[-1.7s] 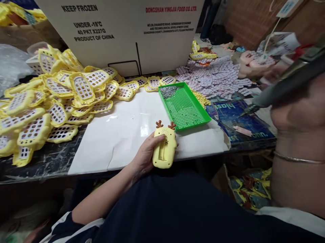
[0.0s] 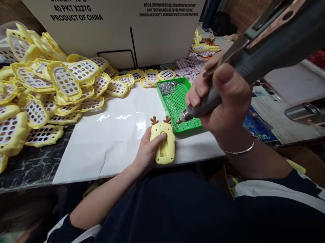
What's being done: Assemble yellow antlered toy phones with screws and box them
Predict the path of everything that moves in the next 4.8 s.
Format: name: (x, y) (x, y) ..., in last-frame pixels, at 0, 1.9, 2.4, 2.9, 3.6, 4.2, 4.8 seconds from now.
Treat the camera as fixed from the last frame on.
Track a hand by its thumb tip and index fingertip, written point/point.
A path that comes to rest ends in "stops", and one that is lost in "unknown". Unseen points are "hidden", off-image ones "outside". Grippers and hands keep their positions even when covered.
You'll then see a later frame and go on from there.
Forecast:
yellow antlered toy phone: (164, 142) (164, 145) (165, 146) (167, 146) (152, 129) stops
gray electric screwdriver: (259, 57) hidden (207, 50) (233, 66) hidden (230, 34) (206, 45)
left hand: (169, 132)/(163, 128) (168, 133)/(163, 128) (171, 135)/(164, 131) (172, 136)/(167, 133) (153, 124)/(156, 116) (152, 120)/(158, 120) (152, 120)/(158, 120)

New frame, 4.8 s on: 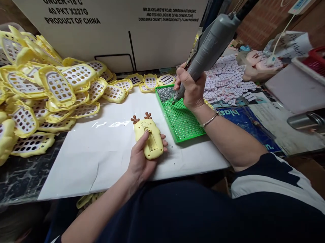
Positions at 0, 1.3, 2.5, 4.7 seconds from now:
yellow antlered toy phone: (149, 138) (149, 137) (148, 137) outside
gray electric screwdriver: (207, 53) (238, 88) (231, 37) (254, 117)
left hand: (150, 130)/(155, 129) (146, 127)/(153, 126) (131, 128)/(155, 128) outside
right hand: (178, 68)/(180, 70) (165, 137)/(166, 125) (186, 44)/(193, 55) (252, 100)/(272, 83)

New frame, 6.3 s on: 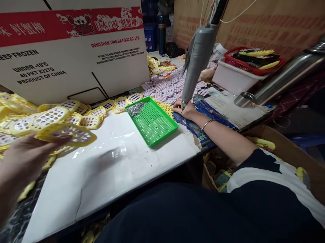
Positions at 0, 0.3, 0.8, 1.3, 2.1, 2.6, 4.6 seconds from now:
yellow perforated phone front shell: (69, 134) (111, 150) (120, 160) (121, 159) (129, 157) (132, 170) hidden
white rubber keypad: hidden hidden hidden hidden (154, 131) (122, 165) hidden
left hand: (71, 143)/(69, 129) (110, 153)/(109, 139) (121, 160)/(124, 147) (118, 158)/(121, 144) (107, 151)/(126, 141) (116, 153)/(137, 146) unknown
right hand: (172, 110)/(175, 109) (182, 103)/(186, 104) (193, 98)/(191, 96) (201, 99)/(202, 101) (159, 131)/(164, 128) (127, 160)/(129, 161) (104, 172)/(89, 166)

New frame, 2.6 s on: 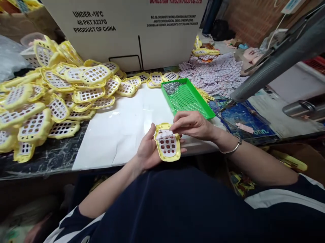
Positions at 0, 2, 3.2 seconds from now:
yellow perforated phone front shell: (167, 142) hidden (150, 130)
white rubber keypad: (166, 134) hidden (150, 130)
right hand: (174, 131)/(171, 133) (148, 136)/(135, 127) (158, 141)/(156, 141)

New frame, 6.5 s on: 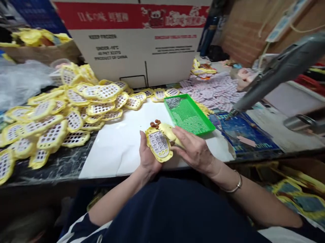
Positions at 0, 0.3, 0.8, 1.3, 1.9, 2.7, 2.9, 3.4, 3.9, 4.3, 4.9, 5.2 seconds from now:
yellow perforated phone front shell: (159, 144) (148, 146) (147, 150) hidden hidden hidden hidden hidden hidden hidden hidden hidden
white rubber keypad: (158, 142) (148, 145) hidden hidden hidden hidden hidden hidden hidden hidden hidden hidden
yellow phone back shell with antlers: (170, 134) (159, 138) (154, 142) (151, 143) (154, 144) (155, 146) (155, 145) (161, 156) (163, 176) (167, 172) (170, 173) (171, 172)
left hand: (143, 131)/(160, 124) (132, 135)/(149, 125) (133, 138)/(154, 130) (135, 146)/(154, 129) (142, 153)/(153, 129) (138, 153)/(160, 129) (151, 145)/(159, 129) (162, 153)/(160, 143) (160, 164)/(163, 159) (166, 169)/(168, 168) (173, 175)/(169, 178) (176, 176)/(174, 176)
right hand: (174, 147)/(172, 130) (158, 152)/(160, 137) (154, 153)/(153, 128) (152, 160)/(149, 135) (157, 158)/(152, 134) (155, 159)/(151, 137) (154, 156)/(150, 136) (162, 143)/(163, 147) (165, 160)/(166, 161) (171, 162)/(168, 156) (166, 165)/(172, 167) (171, 167)/(172, 166)

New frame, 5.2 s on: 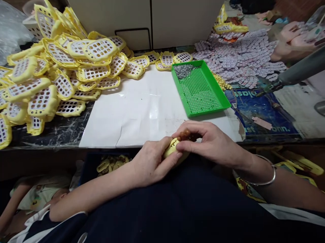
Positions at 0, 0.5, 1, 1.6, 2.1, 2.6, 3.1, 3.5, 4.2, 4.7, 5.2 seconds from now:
yellow phone back shell with antlers: (175, 149) (174, 147) (170, 149) (171, 146) (179, 142) (178, 148) (174, 145) (172, 142) (173, 127) (170, 131) (168, 128)
left hand: (180, 153)/(177, 153) (170, 142)/(168, 145) (167, 139)/(166, 146) (165, 142)/(168, 135) (177, 149)/(180, 137) (179, 155)/(180, 147) (174, 153)/(175, 141) (172, 148)/(173, 140) (170, 136)/(169, 127) (163, 138)/(168, 129) (165, 137)/(164, 128)
right hand: (175, 144)/(176, 144) (177, 142)/(174, 123) (175, 141)/(172, 135) (172, 137)/(175, 139) (176, 145)/(177, 128) (175, 147)/(174, 144) (175, 147)/(174, 143) (174, 144)/(174, 138) (187, 129)/(191, 109) (171, 137)/(170, 126) (171, 134)/(171, 123)

